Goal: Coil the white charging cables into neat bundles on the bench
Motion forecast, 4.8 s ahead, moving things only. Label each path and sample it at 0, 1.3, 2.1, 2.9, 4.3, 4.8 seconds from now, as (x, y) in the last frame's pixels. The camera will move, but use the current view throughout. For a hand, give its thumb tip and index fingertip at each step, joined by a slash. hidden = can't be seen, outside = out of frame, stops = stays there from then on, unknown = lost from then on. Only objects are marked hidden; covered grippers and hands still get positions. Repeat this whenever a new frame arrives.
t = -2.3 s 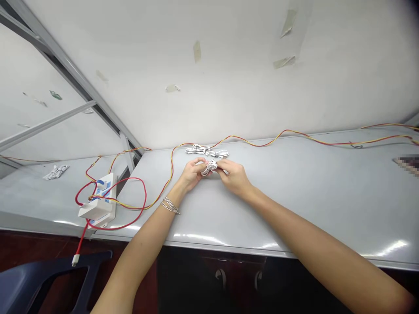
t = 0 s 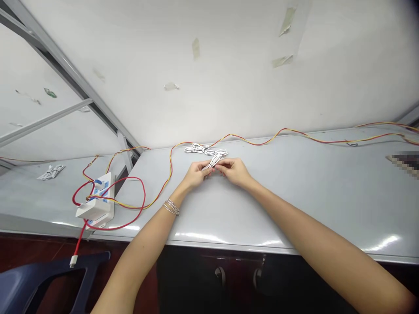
left hand: (217, 169)/(220, 164) (214, 164)/(216, 168) (217, 166)/(220, 166) (216, 165)/(217, 166) (219, 169)/(211, 161) (218, 172)/(214, 166)

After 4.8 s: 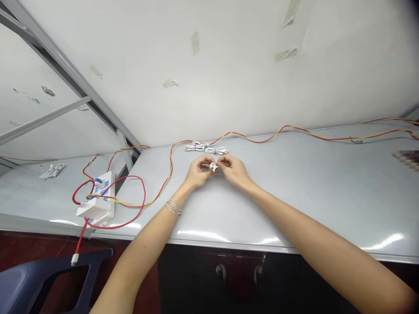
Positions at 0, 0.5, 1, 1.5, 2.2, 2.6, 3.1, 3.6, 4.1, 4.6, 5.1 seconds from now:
coiled white charging cable: (213, 167) (217, 164) (214, 164) (213, 166) (213, 163) (209, 163) (198, 156) stops
coiled white charging cable: (217, 151) (217, 151) (217, 151) (217, 151) (217, 151) (217, 151) (217, 151) (222, 154) (219, 158) (218, 159) (215, 160)
black twist tie: hidden hidden hidden hidden hidden hidden (216, 151) (219, 153) (213, 160) (214, 162) (215, 163)
left hand: (219, 171)/(214, 164) (217, 164)/(218, 164) (219, 172)/(207, 148) (217, 168)/(211, 156) (216, 166)/(208, 150) (211, 162)/(201, 154) (197, 157)/(187, 158) (208, 163)/(206, 161) (211, 161)/(208, 157) (216, 165)/(213, 162) (214, 162)/(213, 159)
right hand: (219, 163)/(218, 165) (221, 161)/(221, 164) (219, 163)/(219, 165) (217, 161)/(216, 164) (215, 162)/(216, 167) (221, 161)/(219, 161) (224, 163)/(221, 153) (226, 162)/(223, 155) (219, 159)/(217, 154) (218, 158)/(217, 149) (213, 167)/(211, 164)

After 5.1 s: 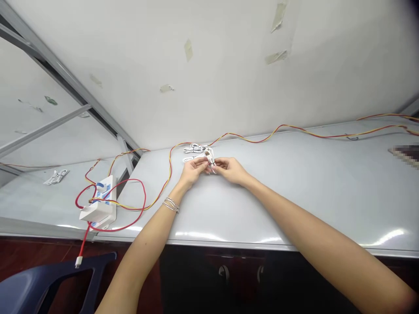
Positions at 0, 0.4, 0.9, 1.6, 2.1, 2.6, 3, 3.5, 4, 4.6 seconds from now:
coiled white charging cable: (211, 160) (213, 160) (213, 159) (213, 160) (213, 161) (214, 157) (212, 159) (217, 153) (217, 153) (211, 159)
black twist tie: (213, 164) (214, 162) (213, 161) (214, 162) (213, 165) (214, 163) (207, 156) (206, 156) (213, 174) (212, 172)
left hand: (211, 163)/(211, 160) (213, 163)/(206, 157) (212, 164)/(209, 160) (209, 162)/(210, 163) (212, 167)/(212, 169) (213, 169)/(214, 170) (207, 162)/(207, 164) (206, 160)/(205, 162) (214, 166)/(214, 167) (211, 162)/(213, 168)
right hand: (211, 168)/(209, 165) (211, 166)/(213, 166) (211, 164)/(214, 166) (211, 165)/(214, 166) (214, 164)/(213, 162) (211, 165)/(212, 164) (218, 165)/(217, 164) (220, 159)/(219, 159) (217, 156)/(218, 160) (211, 163)/(211, 174)

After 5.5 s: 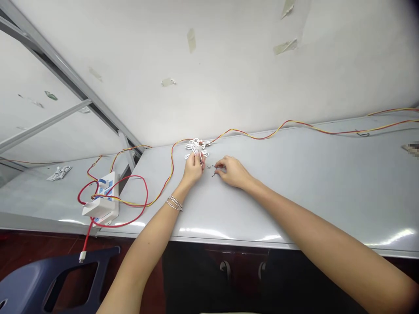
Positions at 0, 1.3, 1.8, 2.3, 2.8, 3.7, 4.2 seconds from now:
coiled white charging cable: (198, 152) (212, 155) (214, 156) (213, 157) (213, 157) (213, 154) (217, 155)
left hand: (202, 149)/(203, 157) (214, 154)/(210, 165) (212, 153)/(212, 164) (215, 157)/(216, 157) (213, 157)/(217, 154) (211, 158)/(212, 151) (216, 159)/(217, 162)
right hand: (216, 170)/(214, 168) (216, 161)/(214, 159) (216, 161)/(215, 160) (217, 160)/(218, 158) (219, 158)/(219, 156) (214, 164)/(212, 157) (217, 161)/(211, 159)

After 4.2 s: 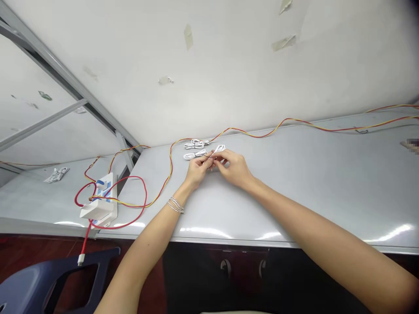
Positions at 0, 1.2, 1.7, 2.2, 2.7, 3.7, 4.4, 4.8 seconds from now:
coiled white charging cable: (216, 154) (217, 155) (213, 157) (214, 155) (213, 153) (216, 157) (218, 167) (219, 164)

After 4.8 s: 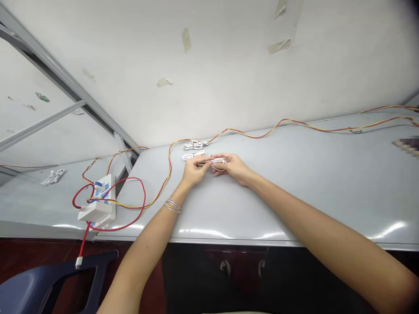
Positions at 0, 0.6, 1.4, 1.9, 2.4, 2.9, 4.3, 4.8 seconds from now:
coiled white charging cable: (218, 164) (217, 165) (215, 167) (212, 168) (209, 164) (210, 161) (212, 159) (212, 165)
black twist tie: (212, 158) (213, 160) (214, 167) (213, 166) (213, 163) (212, 161) stops
left hand: (212, 162)/(215, 159) (214, 163)/(216, 163) (217, 165)/(213, 163) (215, 165)/(212, 158) (209, 161)/(206, 155) stops
right hand: (210, 165)/(212, 160) (212, 159)/(216, 162) (215, 166)/(215, 161) (213, 163)/(215, 162) (208, 164)/(213, 158) (211, 163)/(210, 161) (208, 163)/(211, 166) (212, 158)/(210, 151)

